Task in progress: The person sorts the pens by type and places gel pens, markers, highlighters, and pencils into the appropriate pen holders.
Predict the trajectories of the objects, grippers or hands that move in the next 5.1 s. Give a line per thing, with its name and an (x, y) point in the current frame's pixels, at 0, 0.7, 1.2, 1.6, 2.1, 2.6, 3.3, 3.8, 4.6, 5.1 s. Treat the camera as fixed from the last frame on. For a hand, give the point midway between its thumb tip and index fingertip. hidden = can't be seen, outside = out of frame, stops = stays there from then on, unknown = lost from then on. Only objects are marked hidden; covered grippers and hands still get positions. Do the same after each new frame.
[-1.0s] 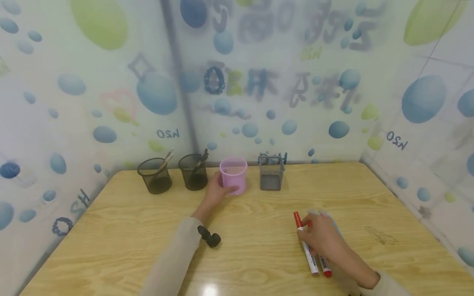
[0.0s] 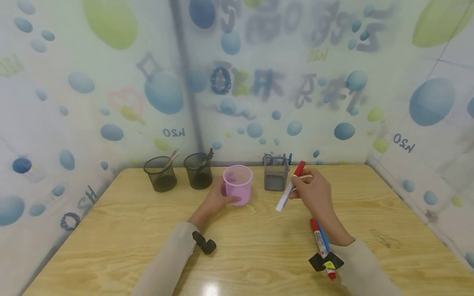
white marker with red cap: (290, 187) (266, 165) (253, 170) (248, 177) (247, 179) stops
white marker with red cap and red end: (321, 246) (321, 246) (321, 246) (321, 246) (321, 246) (321, 246) (321, 246) (321, 246) (321, 246) (313, 253)
right hand: (291, 175) (269, 159) (255, 164) (249, 172) (246, 173) (245, 175) (249, 174) (260, 184) (298, 218) (309, 229)

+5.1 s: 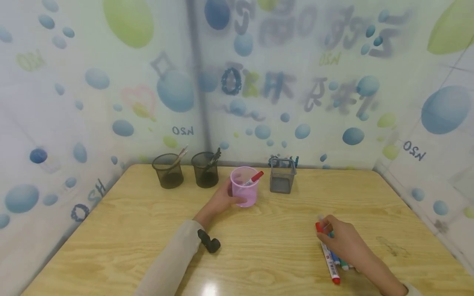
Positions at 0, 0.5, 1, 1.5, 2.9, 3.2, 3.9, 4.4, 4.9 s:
white marker with red cap and red end: (327, 253) (321, 252) (317, 254) (316, 254) (290, 183) (285, 172) (270, 170) (260, 175) (248, 175)
right hand: (315, 232) (309, 237) (305, 236) (306, 233) (297, 169) (295, 162) (279, 163) (267, 169) (260, 172)

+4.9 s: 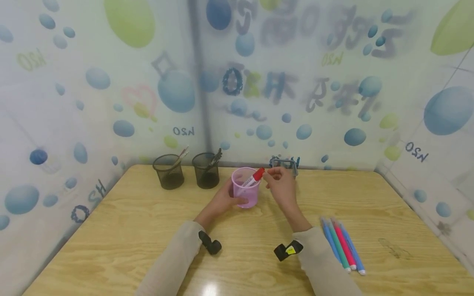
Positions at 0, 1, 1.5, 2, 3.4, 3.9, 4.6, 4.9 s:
pink mesh pen cup: (246, 187) (245, 186) (244, 182) (243, 176) stops
gray square mesh pen holder: (285, 167) (285, 167) (285, 167) (285, 167) (285, 167) (285, 167) (292, 174) (294, 176)
left hand: (241, 187) (240, 186) (238, 183) (236, 178) (264, 189) (273, 183) (273, 176) (276, 178)
right hand: (262, 173) (277, 176) (304, 191) (320, 215) (312, 228) (308, 229) (308, 230) (309, 234)

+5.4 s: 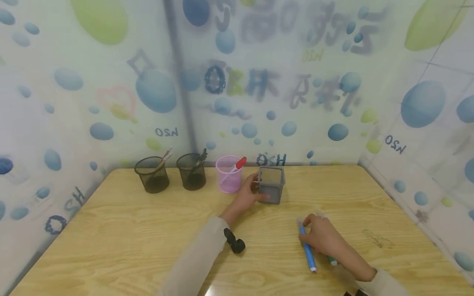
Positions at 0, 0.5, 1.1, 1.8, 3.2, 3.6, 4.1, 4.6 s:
gray square mesh pen holder: (270, 185) (267, 192) stops
blue highlighter pen: (307, 246) (306, 243) (302, 215) (288, 172) (272, 186) stops
left hand: (261, 184) (259, 193) stops
right hand: (298, 231) (298, 229) (300, 200) (294, 165) (274, 179) (273, 177) stops

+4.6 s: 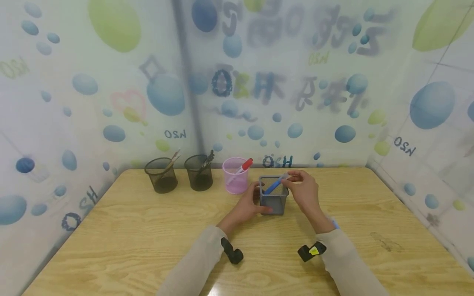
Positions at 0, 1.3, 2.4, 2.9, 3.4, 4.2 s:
green highlighter pen: (327, 239) (327, 239) (328, 243) (324, 243) (320, 246) (319, 236)
right hand: (281, 177) (305, 190) (318, 228) (312, 236) (310, 235) (315, 226)

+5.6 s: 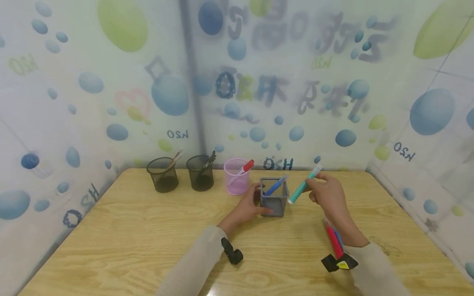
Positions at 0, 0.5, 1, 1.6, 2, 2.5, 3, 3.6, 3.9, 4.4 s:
green highlighter pen: (304, 185) (297, 177) (287, 182) (279, 188) stops
right hand: (306, 177) (300, 173) (289, 179) (286, 180) (287, 182) (302, 200) (318, 219) (323, 228) (320, 231) (320, 241)

